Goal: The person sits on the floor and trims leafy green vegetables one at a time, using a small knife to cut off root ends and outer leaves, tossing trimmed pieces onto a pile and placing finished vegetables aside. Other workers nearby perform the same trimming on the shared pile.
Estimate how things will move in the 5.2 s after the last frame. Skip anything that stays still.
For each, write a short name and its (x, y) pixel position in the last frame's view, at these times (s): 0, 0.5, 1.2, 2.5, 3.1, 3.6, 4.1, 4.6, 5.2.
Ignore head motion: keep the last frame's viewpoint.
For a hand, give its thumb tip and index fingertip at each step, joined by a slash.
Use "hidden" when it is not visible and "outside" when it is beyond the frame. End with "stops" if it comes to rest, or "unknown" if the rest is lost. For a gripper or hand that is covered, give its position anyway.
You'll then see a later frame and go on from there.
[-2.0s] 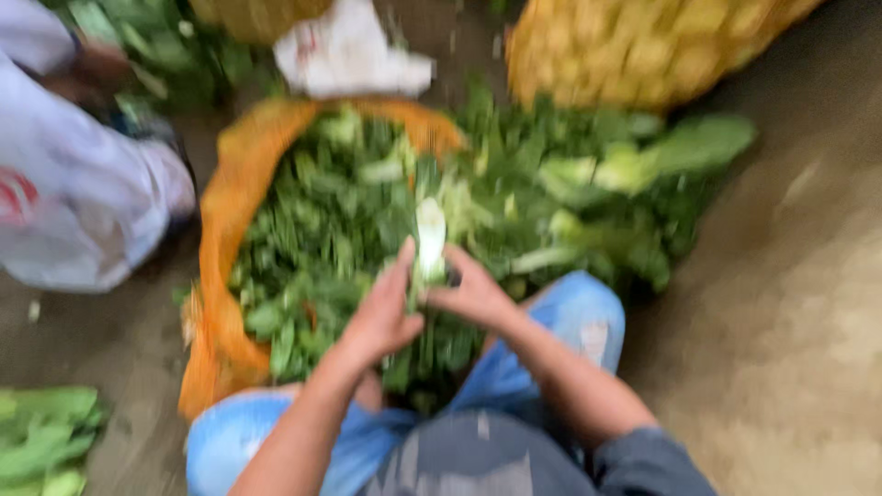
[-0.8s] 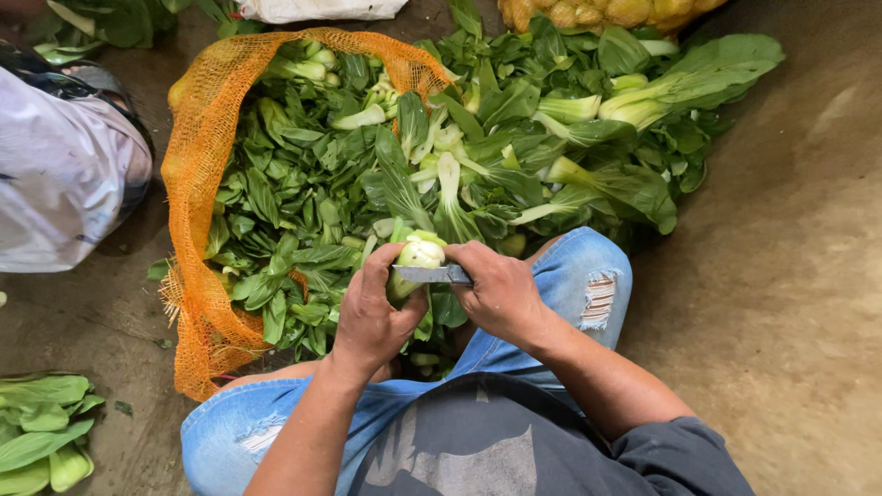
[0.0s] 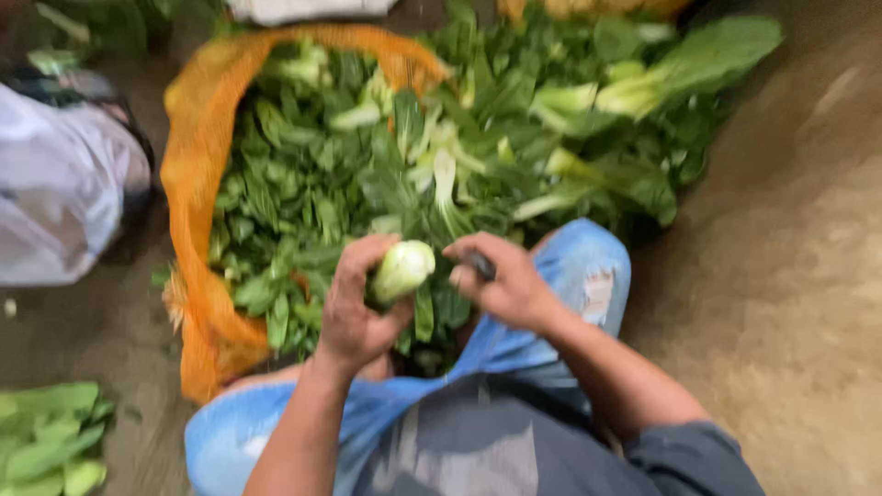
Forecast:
small knife: (475, 262) (438, 236) (441, 197) (351, 189) (354, 203) (358, 81) (372, 30) (404, 170) (387, 148)
bok choy head: (401, 271) (385, 252) (375, 260) hidden hidden hidden hidden hidden hidden
bok choy head: hidden hidden hidden hidden hidden (345, 117) (330, 129) hidden hidden
left hand: (412, 288)/(391, 244) (398, 268)/(374, 227) (366, 273)/(375, 233) outside (122, 280)/(96, 264) (127, 269)/(101, 253) (172, 240)/(143, 221) (234, 234)/(200, 214) (250, 230)/(224, 212)
right hand: (455, 274)/(449, 242) (440, 264)/(441, 212) (459, 217)/(438, 177) (374, 197)/(368, 176) (358, 184)/(358, 183) (377, 96)/(369, 85) (377, 119)/(366, 99) (428, 182)/(417, 170) (385, 191)/(381, 180)

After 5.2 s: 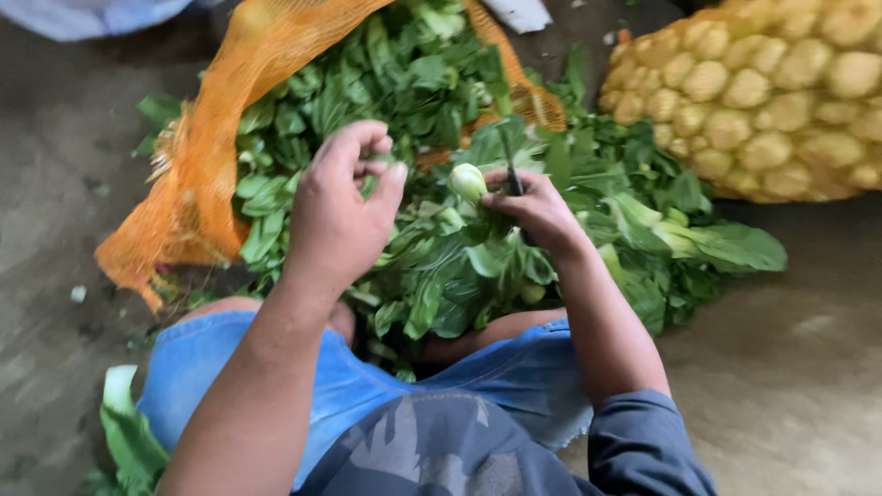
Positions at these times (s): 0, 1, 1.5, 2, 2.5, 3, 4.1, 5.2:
small knife: (511, 168) (582, 239) (363, 276) (403, 243) (537, 227) (483, 266) (523, 266) (438, 231)
bok choy head: (475, 193) (505, 264) hidden hidden hidden hidden hidden hidden
bok choy head: hidden hidden (360, 257) (399, 260) (479, 252) (472, 243) (454, 247) (187, 231)
left hand: (403, 175)/(387, 139) (494, 279)/(491, 226) (300, 123)/(282, 101) (352, 162)/(342, 143) (493, 288)/(495, 208) (479, 269)/(479, 210) (461, 265)/(464, 215) (186, 196)/(190, 182)
right hand: (485, 203)/(480, 188) (537, 257)/(532, 244) (379, 267)/(376, 249) (427, 256)/(430, 251) (489, 254)/(484, 240) (504, 274)/(506, 238) (490, 277)/(500, 232) (448, 249)/(450, 218)

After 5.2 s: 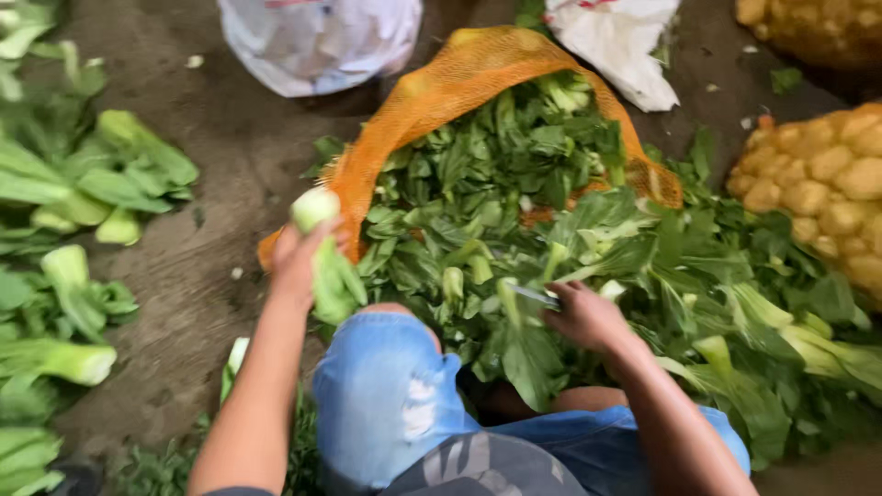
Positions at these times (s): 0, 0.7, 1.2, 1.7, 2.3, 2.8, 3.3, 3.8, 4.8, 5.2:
small knife: (535, 295) (581, 144) (617, 122) (664, 109) (715, 277) (668, 274) hidden hidden (649, 289) (561, 335)
orange mesh sack: (400, 117) (400, 117) (486, 68) (446, 73) (503, 250) (383, 191) (349, 283) stops
left hand: (333, 228)/(339, 217) (390, 79)/(371, 31) (474, 15)/(467, 22) (436, 90)/(434, 91) (412, 224)/(427, 203) (366, 202)/(353, 177) (363, 262)/(352, 253) (365, 270)/(354, 256) (437, 390)/(411, 350) (427, 366)/(406, 336)
right hand: (542, 314)/(549, 285) (579, 164)/(597, 147) (603, 129)/(626, 120) (648, 97)/(649, 113) (703, 269)/(706, 269) (654, 282)/(667, 266) (453, 448)/(464, 382) (478, 433)/(481, 421) (608, 289)/(620, 273) (559, 359)/(564, 348)

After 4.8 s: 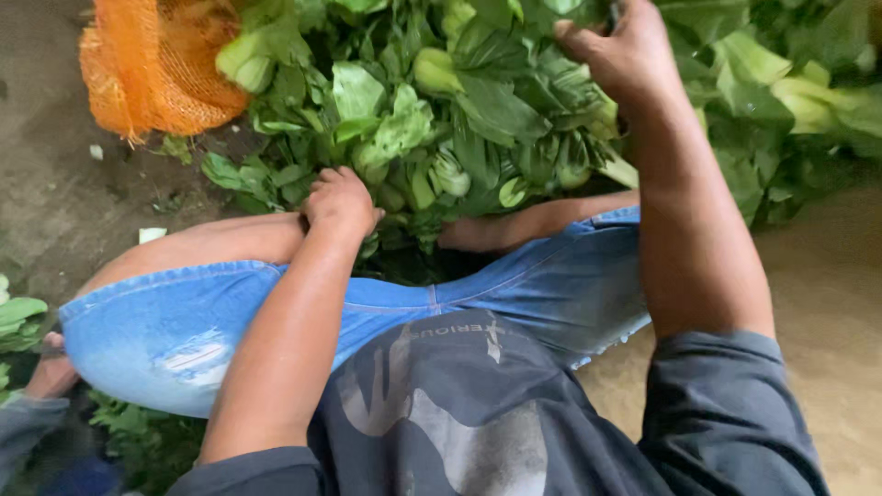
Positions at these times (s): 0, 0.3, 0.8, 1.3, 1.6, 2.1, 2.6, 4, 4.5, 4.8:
small knife: (615, 14) (502, 104) (420, 186) (361, 244) (468, 222) (624, 41) (709, 109) (871, 133) (829, 147) (806, 156)
large bok choy head: (390, 138) (372, 136) (260, 77) (224, 65) (200, 57) outside outside (787, 71) (749, 63) (721, 97)
pale green leafy sprig: hidden hidden hidden hidden (422, 198) (521, 58) (521, 58) hidden hidden hidden
left hand: (380, 215)/(340, 178) (362, 191)/(330, 162) (256, 80)/(222, 13) unknown
right hand: (559, 27)/(575, 1) (502, 135)/(509, 122) (380, 264)/(354, 232) (385, 257)/(384, 245) (474, 245)/(468, 227) (616, 91)/(618, 56) (725, 125)/(772, 51) (816, 137)/outside outside (734, 179)/(813, 55)

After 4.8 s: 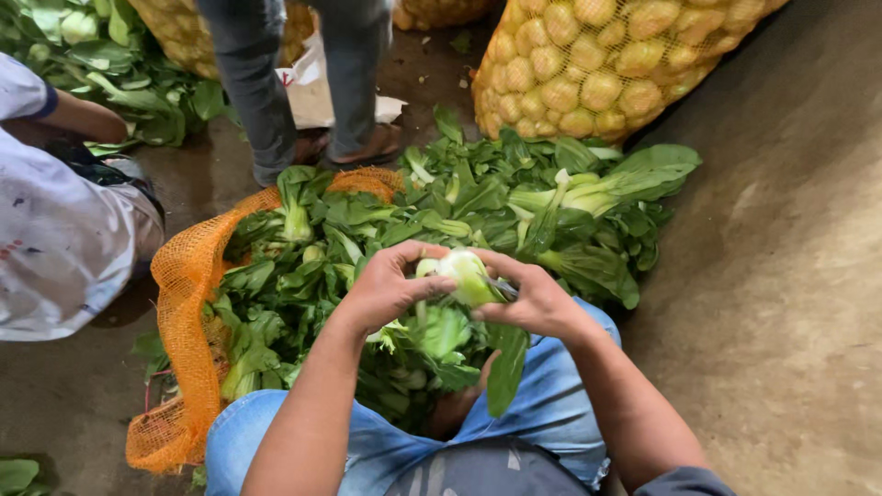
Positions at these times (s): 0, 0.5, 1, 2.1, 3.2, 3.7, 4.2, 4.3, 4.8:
small knife: (502, 288) (542, 264) (496, 276) (478, 261) (512, 252) (499, 279) (621, 275) (582, 276) (501, 294)
large bok choy head: (455, 282) (455, 253) (447, 283) (409, 306) (449, 324) (454, 298) (594, 293) (559, 281) (482, 301)
left hand: (452, 286)/(450, 258) (469, 247)/(451, 205) (463, 295)/(464, 259) (407, 278)/(430, 254) (450, 298)/(426, 291) (443, 286)/(428, 281) (577, 236)/(572, 220) (547, 269)/(551, 257) (489, 309)/(472, 270)
right hand: (477, 318)/(468, 252) (503, 293)/(500, 244) (479, 284)/(473, 256) (447, 283)/(442, 241) (506, 271)/(495, 240) (485, 324)/(465, 270) (590, 294)/(568, 246) (553, 293)/(544, 240) (504, 302)/(501, 273)

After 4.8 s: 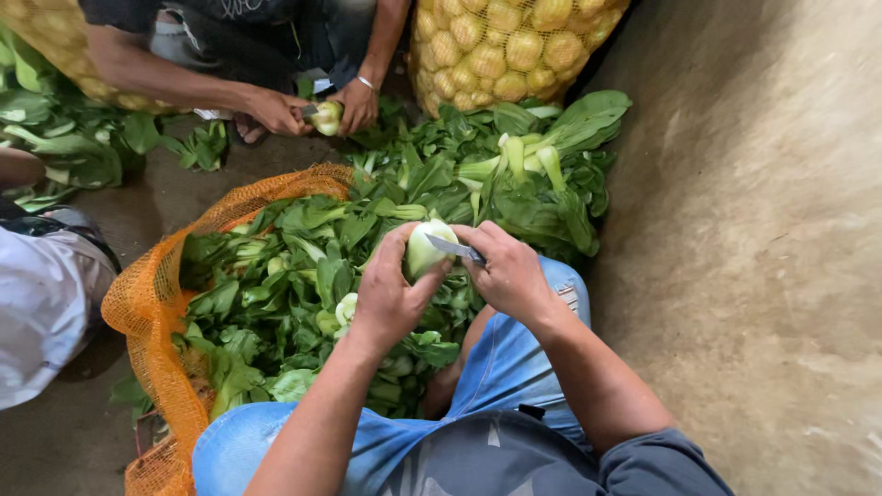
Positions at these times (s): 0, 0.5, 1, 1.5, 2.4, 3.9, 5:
small knife: (455, 248) (521, 230) (460, 269) (481, 250) hidden (426, 285) (435, 259)
large bok choy head: (427, 251) (440, 249) (439, 265) (444, 267) (541, 131) (531, 117) (531, 117)
left hand: (444, 264)/(419, 228) (455, 271)/(436, 226) (445, 282)/(432, 239) (449, 282)/(435, 241) (298, 244)/(290, 225) (412, 284)/(375, 234) (421, 292)/(377, 238)
right hand: (460, 256)/(450, 228) (497, 224)/(495, 214) (467, 272)/(455, 249) (477, 252)/(468, 238) (550, 138)/(568, 113) (448, 282)/(426, 254) (410, 292)/(405, 243)

